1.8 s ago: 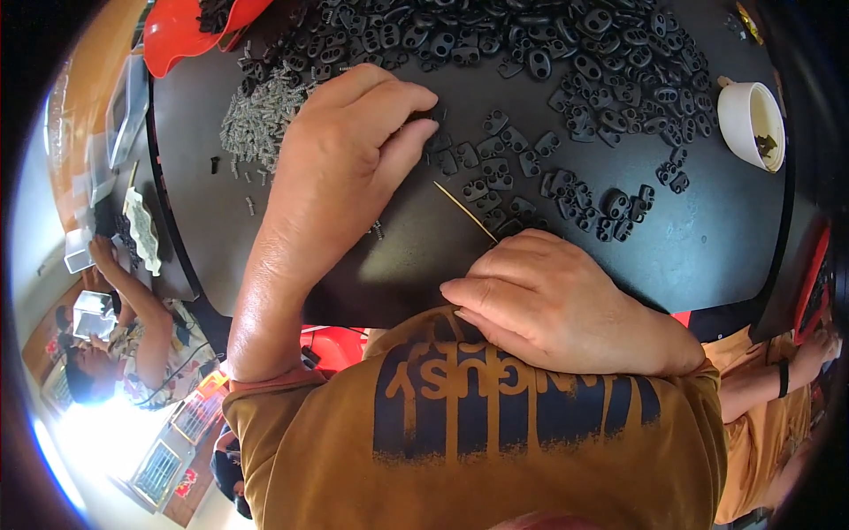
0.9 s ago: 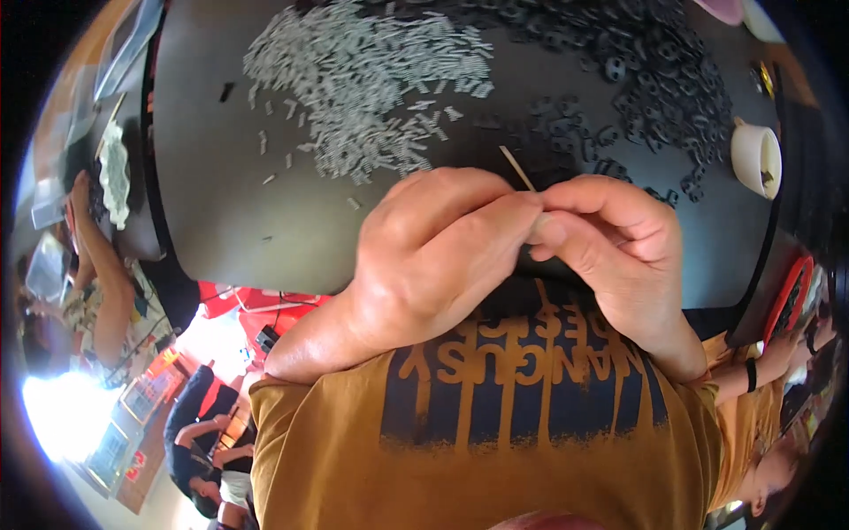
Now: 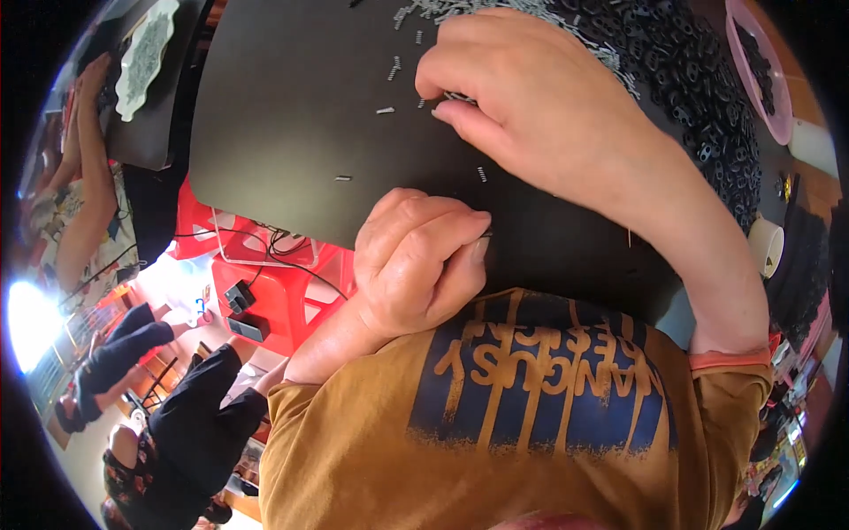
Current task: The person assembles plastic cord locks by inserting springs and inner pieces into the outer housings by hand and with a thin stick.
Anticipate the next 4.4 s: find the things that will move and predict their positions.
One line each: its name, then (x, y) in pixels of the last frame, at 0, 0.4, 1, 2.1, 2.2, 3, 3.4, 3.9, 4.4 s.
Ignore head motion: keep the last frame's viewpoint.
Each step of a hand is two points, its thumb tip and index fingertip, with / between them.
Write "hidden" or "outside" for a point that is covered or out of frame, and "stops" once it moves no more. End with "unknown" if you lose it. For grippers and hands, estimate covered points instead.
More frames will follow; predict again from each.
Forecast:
black cord lock inner piece: (486, 235) (493, 233) (432, 170) (607, 220) (608, 221) (612, 219) (628, 211) (611, 195) (666, 219)
small metal spring: hidden hidden (469, 120) hidden hidden (602, 222) (617, 218) (601, 202) (651, 225)
black oval cord lock housing: hidden hidden hidden hidden hidden hidden hidden (710, 157) (703, 244)
left hand: (469, 228)/(479, 216) (474, 232)/(479, 217) (418, 186)/(424, 154) (580, 225)/(601, 200) (583, 229)/(603, 204) (597, 228)/(608, 192) (618, 217)/(626, 190) (603, 200)/(610, 175) (657, 222)/(674, 183)
right hand: (460, 101)/(465, 92) (434, 95)/(435, 88) (476, 127)/(485, 111) (626, 238)/(643, 219) (626, 238)/(642, 221) (630, 251)/(640, 227) (649, 243)/(658, 225) (705, 158)/(717, 153) (726, 251)/(697, 201)

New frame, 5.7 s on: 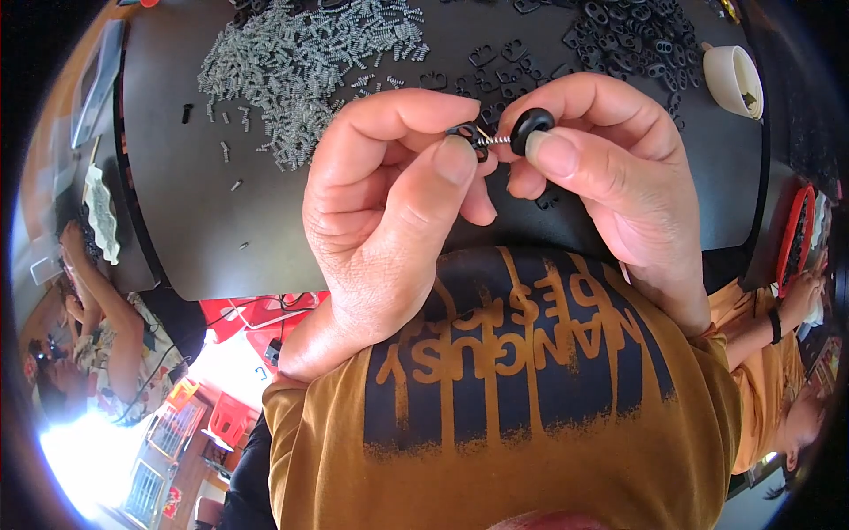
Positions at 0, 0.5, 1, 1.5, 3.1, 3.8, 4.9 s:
black cord lock inner piece: (468, 140) (470, 146) (457, 144) (374, 177) hidden (433, 177) (445, 166)
small metal spring: (495, 139) (490, 141) (466, 128) (442, 116) (446, 112) (445, 177) (460, 164)
black oval cord lock housing: (531, 131) (520, 130) (515, 135) (534, 48) hidden hidden hidden
left hand: (448, 146)/(456, 104) (453, 155)/(451, 107) (445, 154)/(442, 108) (363, 189)/(351, 155) unknown
right hand: (552, 138)/(523, 116) (537, 145)/(515, 123) (530, 153)/(512, 125) (550, 65)/(559, 61) (475, 102)/(487, 92) (484, 175)/(482, 135) (501, 183)/(484, 157)

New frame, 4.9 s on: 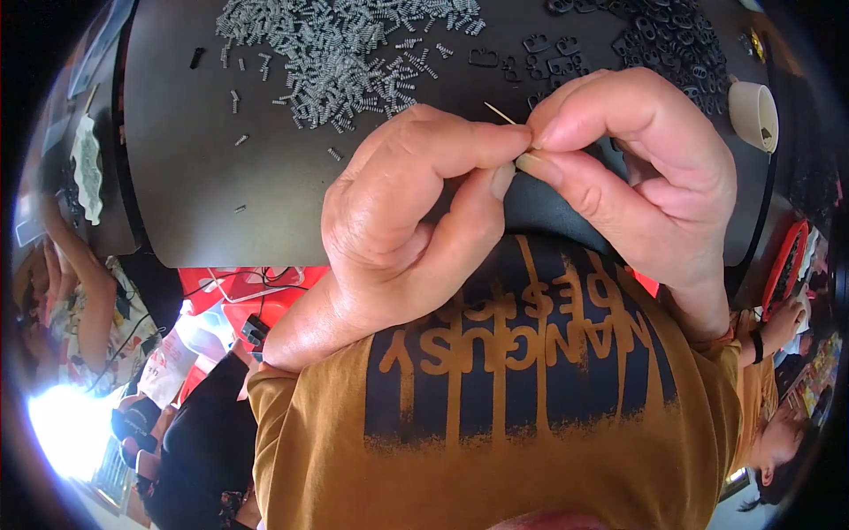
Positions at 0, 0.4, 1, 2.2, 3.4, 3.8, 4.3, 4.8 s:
black cord lock inner piece: (499, 140) (502, 137) hidden (453, 130) (462, 123) (452, 113) (527, 119) (546, 116)
small metal spring: (525, 138) (527, 136) hidden (476, 126) (483, 118) (475, 109) (563, 122) (580, 119)
black oval cord lock housing: hidden hidden hidden hidden hidden (537, 6) (620, 95) (596, 102)
left hand: (486, 170)/(500, 136) (487, 153)/(488, 111) (481, 179)/(487, 141) (445, 147)/(444, 104) (453, 137)/(452, 98) (447, 128)/(445, 93) (508, 130)/(515, 82) (534, 126)/(538, 79)
right hand: (549, 168)/(546, 136) (545, 167)/(545, 97) (525, 169)/(528, 158) (560, 49)/(565, 40) (558, 18)/(565, 12) (549, 17)/(548, 1) (660, 90)/(594, 49) (636, 109)/(586, 58)

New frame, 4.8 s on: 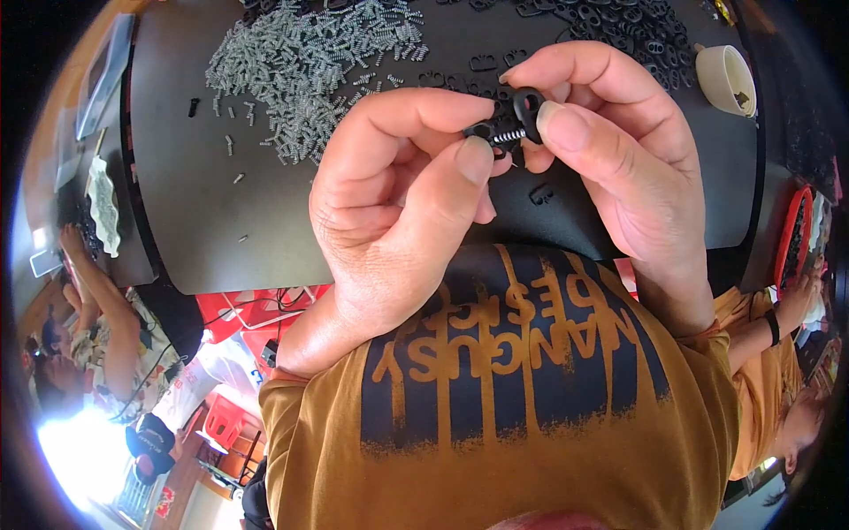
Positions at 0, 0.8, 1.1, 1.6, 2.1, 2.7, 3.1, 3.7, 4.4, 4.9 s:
black cord lock inner piece: (484, 138) (491, 143) (496, 141) (494, 138) (490, 137) (495, 132) (478, 2) hidden hidden hidden
black oval cord lock housing: (529, 114) (510, 125) (505, 113) (503, 115) (496, 118) (501, 120) outside hidden hidden hidden
black oval cord lock housing: hidden hidden hidden hidden hidden hidden hidden hidden outside (508, 94)
left hand: (472, 150)/(473, 103) (473, 165)/(472, 96) (481, 166)/(472, 88) (486, 174)/(476, 86) (488, 189)/(476, 105) (477, 178)/(464, 106) outside outside outside (494, 101)/(494, 57)
right hand: (566, 113)/(517, 72) (543, 155)/(504, 100) (550, 139)/(509, 92) (526, 167)/(501, 87) (526, 154)/(488, 89) (528, 155)/(499, 84) (551, 184)/(570, 94) (495, 275)/(479, 235) (487, 294)/(459, 262) (550, 159)/(557, 107)

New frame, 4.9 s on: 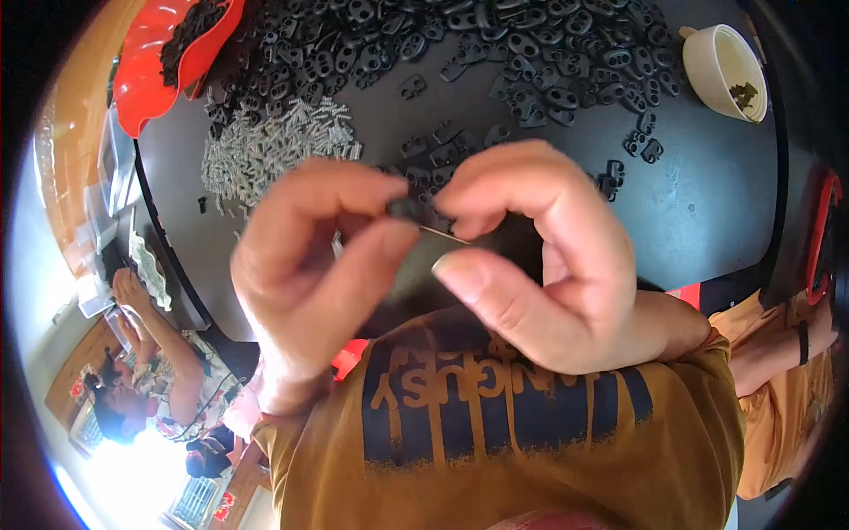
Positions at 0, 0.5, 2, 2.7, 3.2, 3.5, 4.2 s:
black oval cord lock housing: (409, 211) (424, 239) (425, 268) (432, 253) hidden hidden hidden
black cord lock inner piece: (413, 87) (413, 87) (453, 62) (323, 167) (326, 280) (326, 280) (335, 313)
small metal spring: hidden hidden hidden hidden hidden (376, 246) (357, 298)
left hand: (399, 219)/(384, 179) (360, 148)/(362, 120) (437, 68)/(434, 42) (335, 187)/(330, 170) (333, 287)/(317, 276) (336, 287)/(317, 279) (328, 321)/(326, 293)
right hand: (454, 272)/(449, 223) (437, 260)/(427, 241) (463, 285)/(463, 270) (456, 263)/(425, 253) (406, 245)/(384, 246) (393, 238)/(378, 236) (375, 299)/(346, 276)

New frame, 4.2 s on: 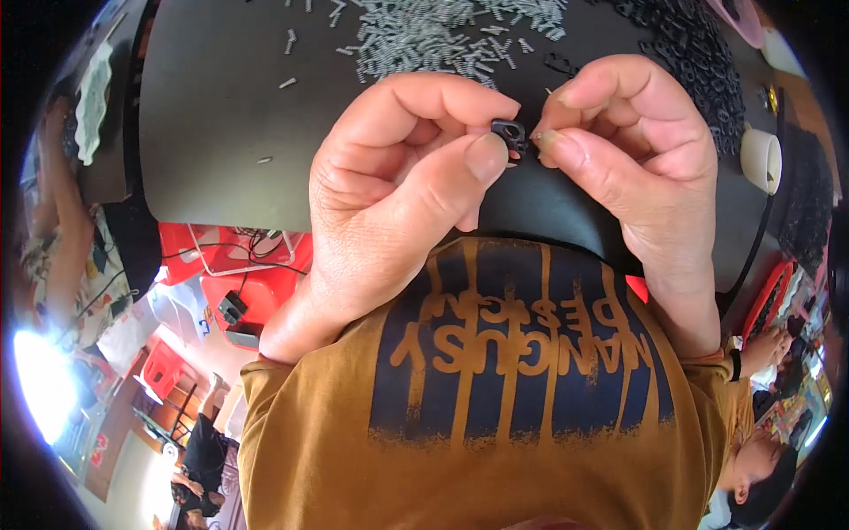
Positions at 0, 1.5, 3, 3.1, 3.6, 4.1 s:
black oval cord lock housing: hidden (557, 146) (637, 104) (642, 108) stops
black cord lock inner piece: (509, 136) (513, 130) (570, 124) (587, 122) (605, 116) (620, 118)
small metal spring: (535, 136) (538, 134) (592, 131) (608, 128) (624, 123) hidden
left hand: (485, 143)/(495, 109) (497, 143)/(499, 114) (556, 127)/(564, 86) (577, 124)/(581, 87) (596, 120)/(599, 89) (606, 132)/(612, 91)
right hand: (558, 148)/(566, 100) (606, 147)/(602, 110) (665, 101)/(622, 76) (676, 104)/(626, 79) (679, 125)/(641, 86) (657, 140)/(653, 94)

